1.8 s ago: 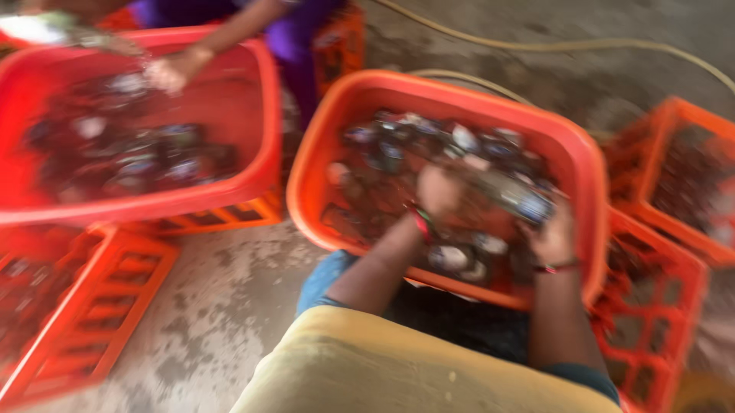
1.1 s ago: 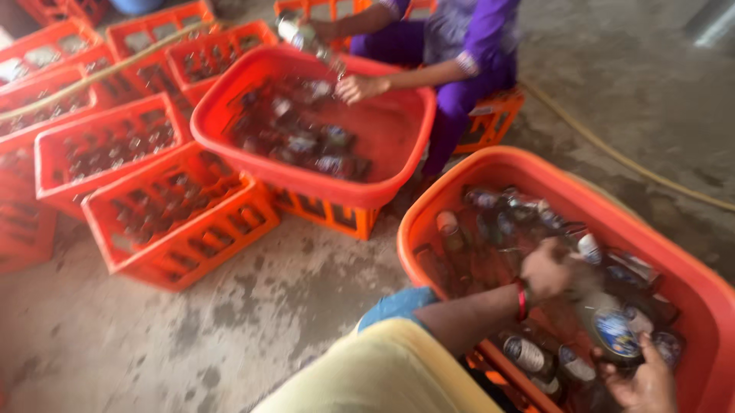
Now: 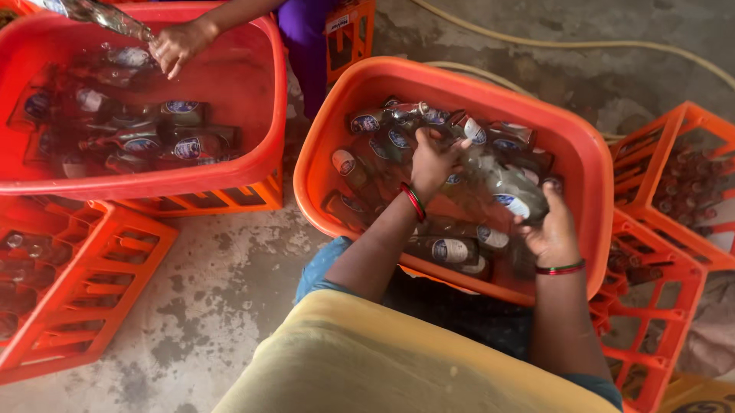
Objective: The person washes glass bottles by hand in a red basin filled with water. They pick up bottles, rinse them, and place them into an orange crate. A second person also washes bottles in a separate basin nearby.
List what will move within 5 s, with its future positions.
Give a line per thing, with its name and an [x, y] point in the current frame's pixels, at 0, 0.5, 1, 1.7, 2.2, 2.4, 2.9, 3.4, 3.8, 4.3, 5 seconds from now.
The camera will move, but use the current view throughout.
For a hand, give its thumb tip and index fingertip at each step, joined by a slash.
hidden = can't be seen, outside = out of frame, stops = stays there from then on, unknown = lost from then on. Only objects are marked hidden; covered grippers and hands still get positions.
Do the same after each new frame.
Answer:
clear glass bottle with blue and white label: [505, 187] [522, 173] [520, 169] [486, 173] [486, 169] [479, 177] [480, 177] [479, 185] [479, 182] [481, 178] [490, 179]
left hand: [464, 143]/[446, 140] [455, 142]/[461, 151] [452, 143]/[458, 152] [479, 153]/[479, 122] [465, 148]/[461, 138] [456, 155]/[452, 153] [451, 161]/[444, 162] [451, 165]/[447, 164] [453, 161]/[448, 161] [455, 159]/[447, 162] [446, 156]/[452, 162]
right hand: [552, 183]/[532, 186] [572, 177]/[567, 174] [564, 175]/[566, 170] [503, 184]/[464, 205] [530, 180]/[505, 174] [513, 189]/[518, 176] [513, 186]/[522, 178] [512, 188]/[522, 179] [515, 184]/[522, 177] [516, 182]/[522, 179] [527, 176]/[534, 176]

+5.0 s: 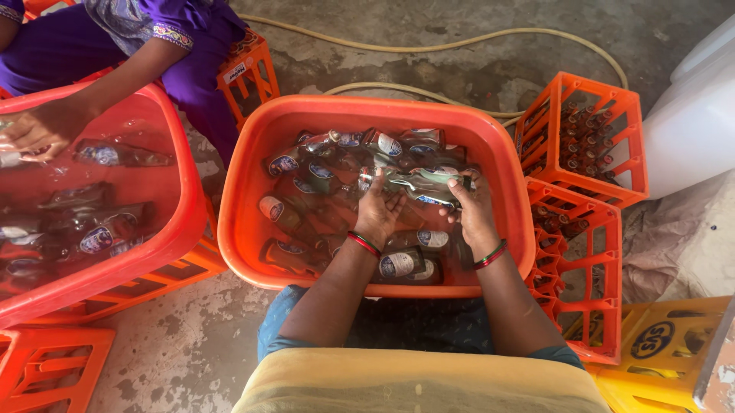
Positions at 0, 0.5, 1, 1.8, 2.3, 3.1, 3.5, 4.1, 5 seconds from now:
clear glass bottle with blue and white label: [423, 186] [425, 186] [447, 177] [449, 170] [445, 171] [424, 202] [421, 207] [427, 193] [437, 187]
left hand: [379, 173]/[388, 176] [383, 170]/[391, 174] [387, 170]/[404, 176] [387, 163]/[408, 171] [364, 167]/[410, 174] [391, 186]/[397, 188] [391, 191]/[392, 199] [402, 169]/[396, 168] [384, 167]/[399, 170]
right hand: [452, 178]/[459, 175] [458, 174]/[462, 175] [477, 167]/[489, 164] [471, 157]/[489, 151] [471, 155]/[489, 150] [456, 188]/[453, 192] [450, 194]/[447, 196] [459, 188]/[448, 193] [466, 193]/[475, 166]

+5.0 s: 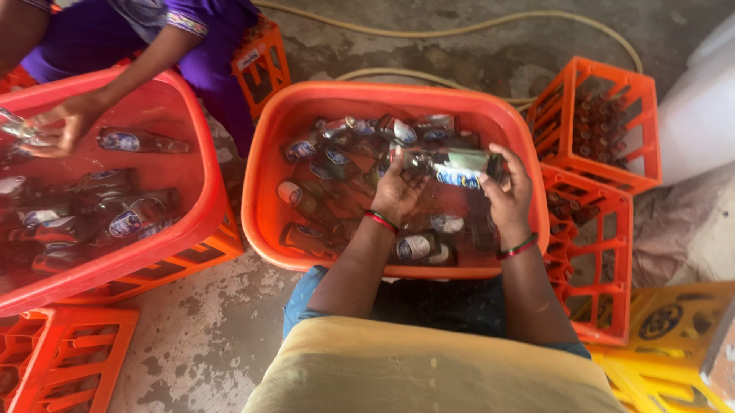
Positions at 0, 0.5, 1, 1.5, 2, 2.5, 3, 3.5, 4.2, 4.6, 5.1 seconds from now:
clear glass bottle with blue and white label: [452, 168] [464, 149] [468, 179] [466, 167] [481, 168] [602, 184] [592, 218] [556, 208] [578, 219] stops
left hand: [398, 148]/[412, 151] [407, 145]/[397, 152] [413, 159]/[417, 160] [415, 161]/[421, 160] [417, 148]/[426, 152] [607, 192]/[609, 163] [510, 170]/[507, 161] [406, 153]/[406, 149] [388, 161]/[383, 155] [398, 167]/[392, 152] [412, 136]/[416, 121]
right hand: [483, 172]/[492, 144] [482, 165]/[496, 137] [489, 170]/[504, 146] [490, 171]/[504, 145] [508, 172]/[518, 149] [575, 198]/[595, 177] [581, 213]/[591, 218] [566, 208]/[559, 206] [482, 153]/[478, 153] [421, 179]/[436, 176] [440, 158]/[447, 150]

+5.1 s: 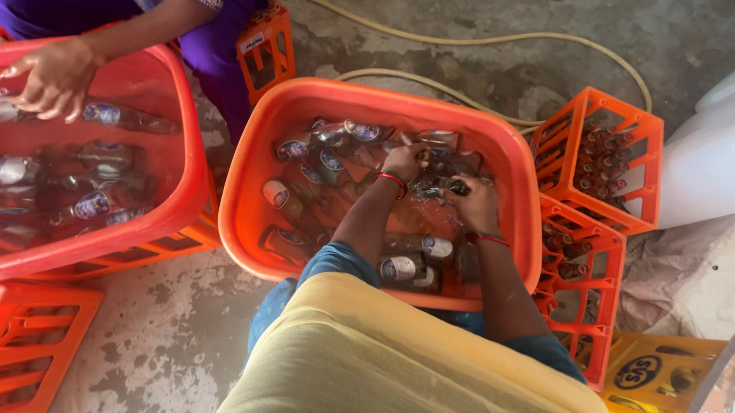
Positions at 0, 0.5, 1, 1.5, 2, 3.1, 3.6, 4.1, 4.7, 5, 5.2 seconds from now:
clear glass bottle with blue and white label: [448, 193] [467, 203] [419, 199] [436, 197] [436, 184] [442, 183] [444, 182] [437, 209] [434, 204] [439, 209] [414, 211]
left hand: [417, 162]/[423, 147] [425, 173]/[433, 153] [432, 201]/[384, 167] [382, 173]/[377, 176] [382, 170]/[366, 170] [391, 166]/[368, 159] [390, 168]/[372, 163] [397, 187]/[397, 188] [395, 177]/[395, 178] [400, 178]/[401, 174] [392, 169]/[395, 165]
right hand: [444, 191]/[451, 184] [485, 175]/[491, 172] [422, 224]/[442, 179] [451, 200]/[466, 182] [492, 196]/[493, 175] [499, 203]/[498, 180] [499, 200]/[493, 181] [496, 204]/[478, 208] [485, 201]/[470, 203] [495, 204]/[472, 204] [480, 208]/[454, 209]

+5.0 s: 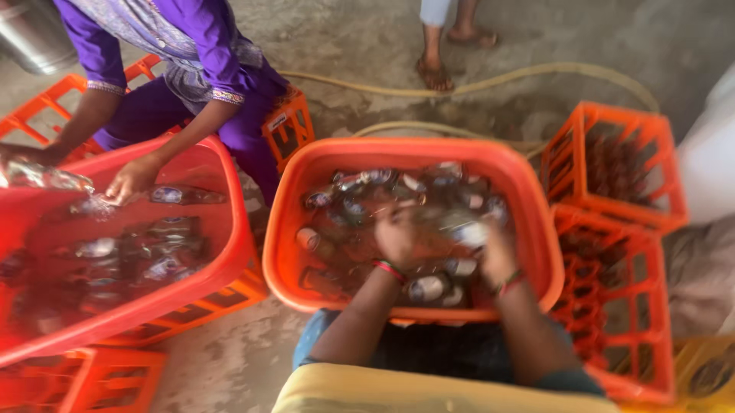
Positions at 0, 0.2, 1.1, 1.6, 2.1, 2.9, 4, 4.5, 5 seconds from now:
clear glass bottle with blue and white label: [448, 229] [425, 235] [461, 215] [476, 193] [480, 188] [477, 187] [447, 205] stops
left hand: [406, 206]/[406, 203] [397, 200]/[400, 197] [406, 201]/[409, 199] [400, 194]/[401, 188] [402, 192]/[404, 190] [400, 194]/[403, 192] [398, 193]/[398, 181] [389, 193]/[399, 185] [395, 197]/[403, 198]
right hand: [501, 218]/[480, 221] [487, 224]/[463, 228] [497, 208]/[482, 213] [526, 187]/[528, 173] [530, 185]/[534, 167] [524, 189]/[538, 165] [498, 204]/[485, 205] [488, 201]/[492, 193] [490, 198]/[495, 192]

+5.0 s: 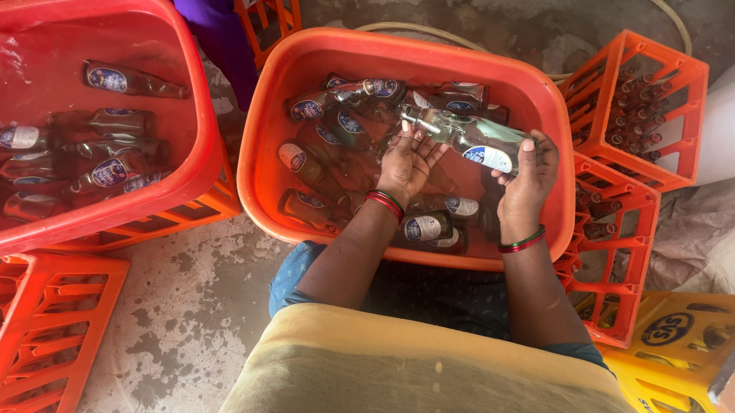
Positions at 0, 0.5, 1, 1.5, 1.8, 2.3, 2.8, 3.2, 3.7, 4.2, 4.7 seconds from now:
clear glass bottle with blue and white label: [473, 139] [472, 139] [471, 139] [473, 138] [478, 139] [481, 137] [482, 137] stops
left hand: [406, 125]/[415, 128] [406, 127]/[418, 129] [407, 129]/[420, 129] [409, 129]/[421, 130] [409, 129]/[422, 132] [409, 129]/[427, 128] [410, 128]/[427, 127] [412, 123]/[428, 125] [414, 127]/[427, 133] stops
right hand: [529, 140]/[532, 134] [527, 140]/[532, 134] [526, 138]/[535, 132] [530, 137]/[538, 131] [555, 140]/[541, 128] [587, 155]/[544, 126] [589, 154]/[547, 125] [592, 152]/[552, 125] [574, 142]/[554, 120] [533, 136]/[551, 113] [533, 137]/[553, 114]

